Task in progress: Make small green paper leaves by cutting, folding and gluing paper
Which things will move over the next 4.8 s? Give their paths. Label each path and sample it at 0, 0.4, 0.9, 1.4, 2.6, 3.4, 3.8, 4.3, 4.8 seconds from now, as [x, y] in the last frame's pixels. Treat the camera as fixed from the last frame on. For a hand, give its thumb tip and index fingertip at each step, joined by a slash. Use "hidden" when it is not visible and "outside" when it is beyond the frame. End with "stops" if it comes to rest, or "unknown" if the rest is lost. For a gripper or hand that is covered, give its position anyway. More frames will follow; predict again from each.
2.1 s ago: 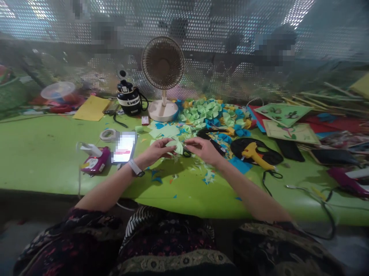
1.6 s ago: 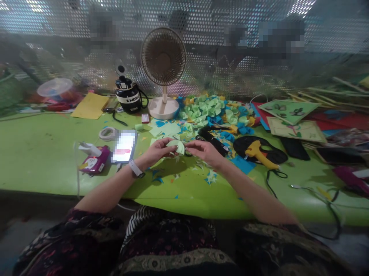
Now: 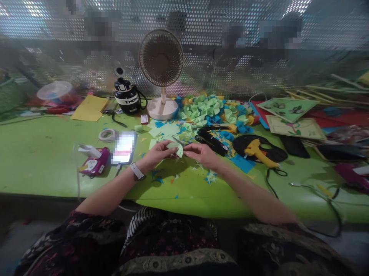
small light green paper piece: [176, 149] [177, 150] [178, 150] [177, 149] [178, 150] [182, 153] [182, 155] [180, 155] [177, 153]
left hand: [178, 149]/[178, 148] [178, 150]/[178, 148] [178, 150]/[178, 148] [179, 149]/[178, 148] [180, 151]/[179, 144] [183, 154]/[184, 147] [182, 167]/[185, 151] [183, 165]/[183, 153] [183, 164]/[184, 148]
right hand: [183, 154]/[181, 152] [184, 154]/[181, 152] [183, 155]/[181, 153] [183, 154]/[181, 153] [183, 155]/[180, 154] [180, 157]/[176, 150] [182, 160]/[176, 154] [181, 162]/[174, 155] [178, 157]/[180, 161]

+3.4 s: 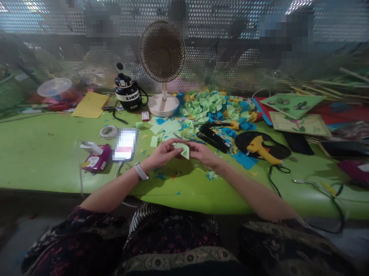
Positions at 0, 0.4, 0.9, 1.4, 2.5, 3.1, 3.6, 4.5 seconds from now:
small light green paper piece: [183, 150] [183, 151] [181, 152] [179, 150] [177, 148] [181, 146] [183, 147] [184, 142]
left hand: [185, 150]/[186, 143] [184, 163]/[187, 147] [185, 162]/[185, 150] [185, 160]/[186, 145] [174, 138]/[177, 150] [181, 147]/[178, 149] [182, 149]/[180, 150] [176, 144]/[180, 141]
right hand: [182, 154]/[177, 147] [183, 157]/[178, 150] [183, 159]/[175, 151] [180, 153]/[181, 157] [181, 153]/[185, 158] [187, 149]/[188, 143] [187, 151]/[186, 150] [190, 144]/[187, 146]

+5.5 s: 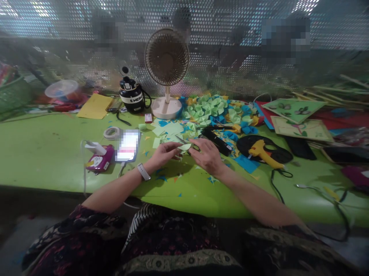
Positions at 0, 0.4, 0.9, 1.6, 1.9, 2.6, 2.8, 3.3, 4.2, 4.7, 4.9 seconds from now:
left hand: [181, 150]/[183, 146] [175, 149]/[182, 146] [178, 151]/[183, 147] [179, 152]/[182, 150] [179, 151]/[181, 149] [183, 158]/[188, 147] [184, 164]/[188, 147] [184, 156]/[185, 142] [183, 150]/[178, 154] [185, 152]/[179, 154] [186, 154]/[179, 156]
right hand: [191, 152]/[186, 150] [192, 152]/[191, 142] [191, 150]/[184, 147] [188, 152]/[184, 150] [188, 151]/[185, 150] [190, 151]/[183, 146] [187, 157]/[180, 145] [190, 147]/[184, 145] [187, 148]/[186, 147] [187, 148]/[186, 148] [187, 148]/[186, 145]

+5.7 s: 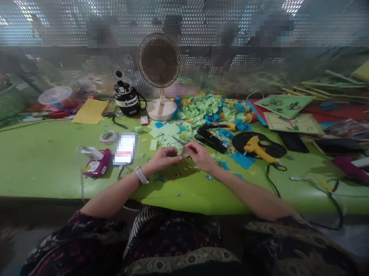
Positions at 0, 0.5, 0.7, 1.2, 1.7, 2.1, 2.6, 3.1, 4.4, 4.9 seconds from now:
small light green paper piece: [184, 153] [184, 152] [183, 152] [178, 151] [178, 148] [178, 150] [179, 151] [180, 151] stops
left hand: [184, 159]/[178, 158] [184, 159]/[180, 155] [183, 157]/[178, 155] [176, 153]/[175, 157] [176, 150]/[178, 142] [173, 150]/[178, 145] [173, 152]/[180, 145] [172, 153]/[180, 146] [175, 154]/[181, 147] [179, 152]/[182, 149]
right hand: [183, 148]/[184, 151] [185, 145]/[185, 149] [185, 146]/[185, 149] [183, 157]/[180, 146] [182, 152]/[182, 147] [184, 152]/[182, 146] [185, 150]/[184, 146] [185, 151]/[183, 146] [187, 150]/[181, 148] [188, 151]/[181, 150]

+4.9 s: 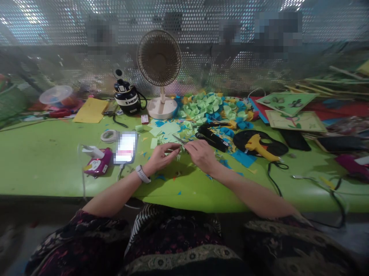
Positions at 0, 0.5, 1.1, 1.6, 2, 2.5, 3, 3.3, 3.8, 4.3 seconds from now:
left hand: [179, 150]/[182, 147] [176, 150]/[181, 144] [177, 149]/[178, 148] [178, 150]/[179, 150] [179, 151]/[179, 150] [179, 151]/[181, 150] [177, 147]/[177, 150] [174, 146]/[175, 148] [177, 149]/[177, 151] [178, 149]/[177, 152]
right hand: [188, 149]/[181, 149] [187, 150]/[181, 150] [186, 149]/[183, 148] [185, 149]/[183, 150] [185, 149]/[185, 151] [185, 148]/[183, 150] [179, 157]/[175, 141] [186, 148]/[181, 141] [186, 147]/[185, 148] [185, 150]/[184, 151]

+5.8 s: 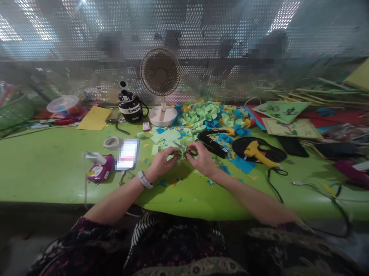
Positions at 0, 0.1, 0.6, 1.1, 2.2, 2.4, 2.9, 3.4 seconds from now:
left hand: [177, 156]/[180, 153] [177, 157]/[180, 153] [178, 158]/[178, 142] [179, 157]/[179, 144] [180, 160]/[179, 148] [179, 157]/[180, 154] [168, 143]/[165, 135] [153, 134]/[149, 126]
right hand: [187, 155]/[187, 149] [187, 155]/[185, 151] [187, 156]/[183, 156] [187, 155]/[184, 156] [188, 154]/[182, 154] [187, 155]/[181, 155] [187, 153]/[185, 153] [186, 152]/[183, 150]

